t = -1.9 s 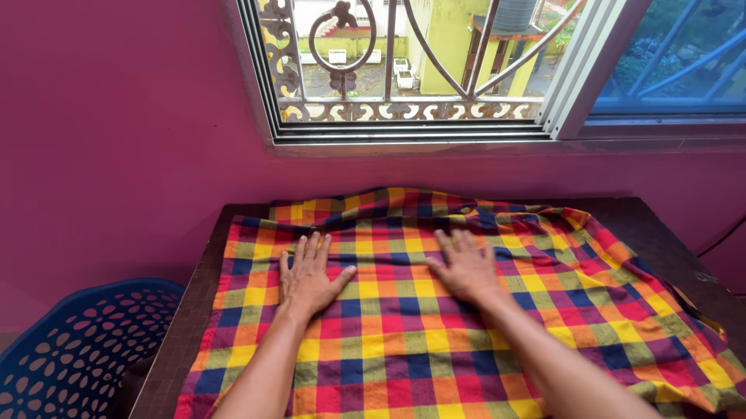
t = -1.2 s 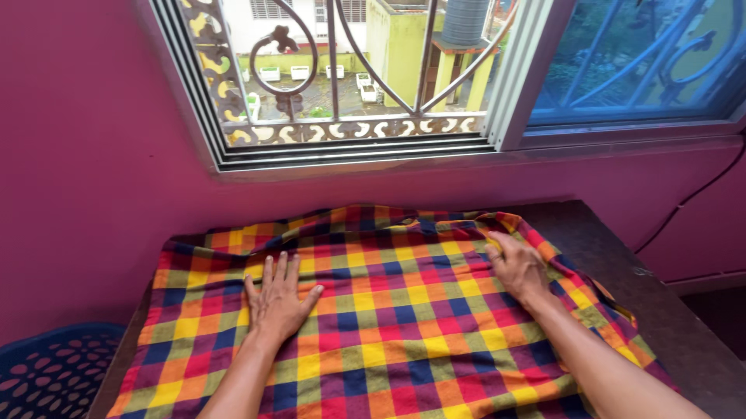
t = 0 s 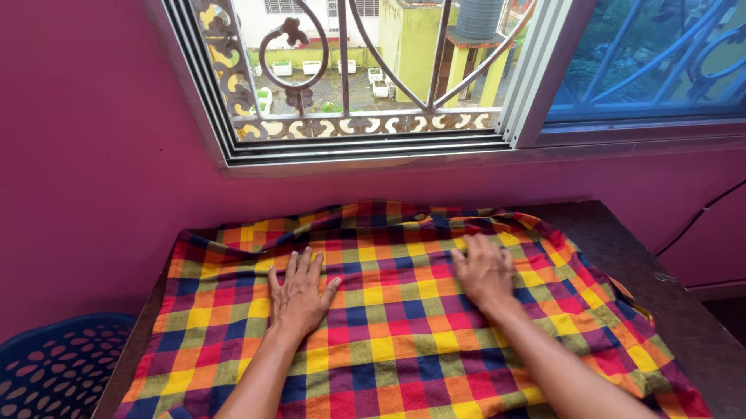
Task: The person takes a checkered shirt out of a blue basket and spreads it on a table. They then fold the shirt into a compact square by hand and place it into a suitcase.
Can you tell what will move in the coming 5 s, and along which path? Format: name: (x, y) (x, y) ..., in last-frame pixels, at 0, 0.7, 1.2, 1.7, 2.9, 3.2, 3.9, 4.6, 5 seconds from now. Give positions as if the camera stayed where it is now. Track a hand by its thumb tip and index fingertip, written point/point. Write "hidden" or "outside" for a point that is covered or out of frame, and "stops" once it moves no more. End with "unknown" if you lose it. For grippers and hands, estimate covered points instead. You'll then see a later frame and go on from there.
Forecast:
multicolored checkered shirt: (406, 338) (430, 332) (426, 336) (431, 336) (421, 331) (425, 336) (423, 336) (414, 341) (409, 344)
left hand: (339, 278)/(316, 248) (334, 280)/(303, 248) (310, 279)/(282, 252) (307, 282)/(284, 257) (302, 312)/(279, 278) (292, 318)/(270, 284) (246, 356)/(221, 311) (236, 362)/(205, 323) (236, 358)/(207, 322)
right hand: (452, 255)/(467, 237) (459, 253)/(474, 226) (408, 268)/(421, 237) (363, 284)/(375, 252) (333, 318)/(347, 276) (320, 331)/(339, 280) outside/(246, 410) outside/(288, 375) (410, 361)/(418, 312)

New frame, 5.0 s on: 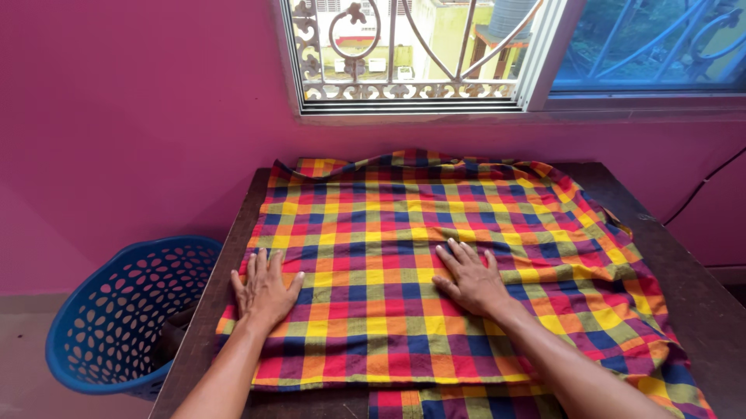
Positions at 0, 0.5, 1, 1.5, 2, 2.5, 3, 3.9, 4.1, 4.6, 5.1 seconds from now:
multicolored checkered shirt: (434, 268) (436, 272) (427, 266) (415, 261) (416, 259) (416, 252) (421, 265) (426, 266) (425, 266) (429, 262) (433, 267)
left hand: (301, 273)/(278, 249) (372, 243)/(354, 215) (362, 215)/(350, 205) (355, 197)/(347, 175) (336, 173)/(336, 173) (324, 157)/(324, 154) (350, 203)/(338, 213) (311, 209)/(302, 218) (332, 225)/(322, 230) (343, 243)/(337, 247) (350, 237)/(333, 245)
right hand: (434, 279)/(441, 246) (446, 236)/(456, 213) (480, 209)/(486, 200) (510, 181)/(517, 160) (533, 185)/(539, 178) (538, 182)/(542, 171) (460, 200)/(476, 198) (492, 198)/(490, 200) (482, 200)/(481, 201) (461, 202)/(459, 192) (458, 214)/(465, 193)

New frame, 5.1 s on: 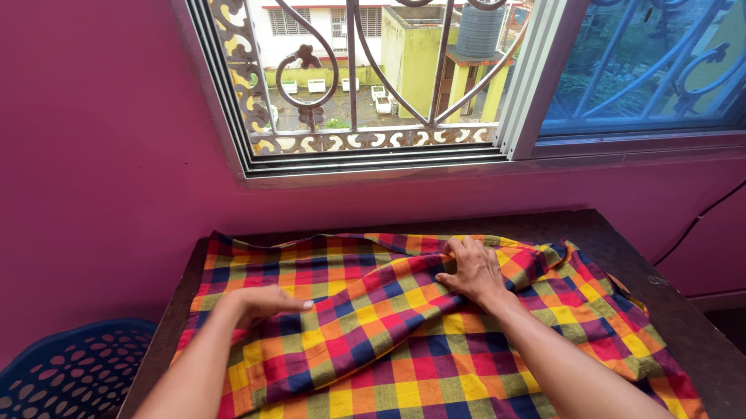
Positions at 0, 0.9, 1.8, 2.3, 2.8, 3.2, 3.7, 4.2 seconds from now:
left hand: (309, 307)/(290, 314) (317, 312)/(294, 318) (296, 260)/(291, 229) (258, 253)/(265, 252) (283, 276)/(256, 275) (286, 275)/(252, 256) (330, 273)/(311, 248) (314, 279)/(289, 251)
right hand: (438, 277)/(446, 250) (512, 282)/(512, 276) (436, 270)/(449, 260) (451, 255)/(458, 247) (434, 260)/(441, 251) (398, 278)/(410, 247) (349, 277)/(364, 246) (435, 264)/(446, 232)

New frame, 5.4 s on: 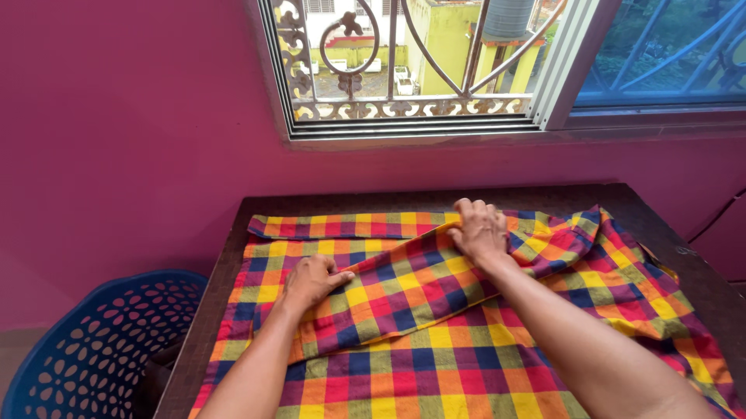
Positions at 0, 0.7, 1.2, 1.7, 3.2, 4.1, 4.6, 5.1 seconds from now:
multicolored checkered shirt: (449, 314) (442, 316) (445, 317) (439, 317) (458, 320) (467, 318) (448, 320) (447, 313)
left hand: (353, 277)/(334, 282) (336, 282)/(315, 289) (332, 289)/(307, 297) (323, 295)/(298, 298) (353, 283)/(335, 255) (365, 222)/(367, 221) (390, 215)/(389, 215) (404, 254)/(386, 240)
right hand: (450, 229)/(459, 207) (479, 234)/(471, 222) (486, 223)/(495, 218) (451, 243)/(468, 216) (397, 279)/(408, 245) (398, 243)/(397, 241) (436, 240)/(429, 241) (470, 208)/(470, 215)

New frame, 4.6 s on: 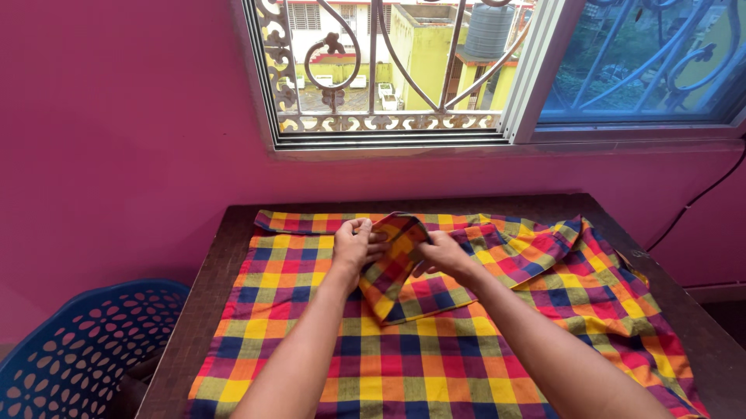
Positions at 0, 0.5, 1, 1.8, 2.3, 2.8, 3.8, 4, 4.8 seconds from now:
multicolored checkered shirt: (425, 326) (425, 320) (429, 317) (431, 320) (407, 317) (385, 306) (389, 302) (398, 302) (416, 311)
left hand: (370, 226)/(369, 226) (384, 263)/(367, 250) (370, 252)/(363, 247) (415, 270)/(392, 241) (391, 271)/(366, 244) (372, 257)/(348, 231) (395, 268)/(390, 248) (412, 282)/(408, 274) (439, 327)/(429, 317)
right hand: (413, 249)/(407, 250) (446, 219)/(447, 226) (446, 224)/(452, 224) (441, 255)/(459, 232) (435, 260)/(442, 233) (451, 256)/(457, 229) (485, 270)/(489, 248) (499, 288)/(501, 271) outside/(478, 390)

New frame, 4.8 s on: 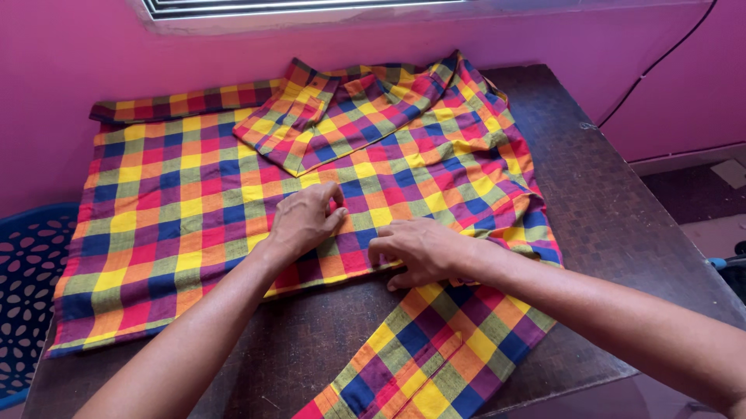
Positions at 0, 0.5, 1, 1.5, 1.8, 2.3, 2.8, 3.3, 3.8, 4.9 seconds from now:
multicolored checkered shirt: (317, 196) (315, 195) (316, 202) (306, 197) (302, 195) (303, 197) (299, 191) (292, 184) stops
left hand: (346, 211)/(336, 202) (344, 208)/(333, 201) (353, 214)/(344, 207) (339, 222)/(317, 234) (310, 190)/(313, 208) (284, 194)/(279, 200) (303, 188)/(288, 204) (298, 244)/(290, 220) (260, 181)/(256, 197) (229, 122)/(220, 123)
right hand: (391, 291)/(378, 263) (380, 310)/(382, 299) (364, 270)/(368, 261) (368, 199)/(377, 195) (428, 212)/(434, 194) (401, 257)/(416, 239) (431, 197)/(411, 190) (411, 152)/(408, 152) (433, 163)/(435, 172) (470, 144)/(479, 150)

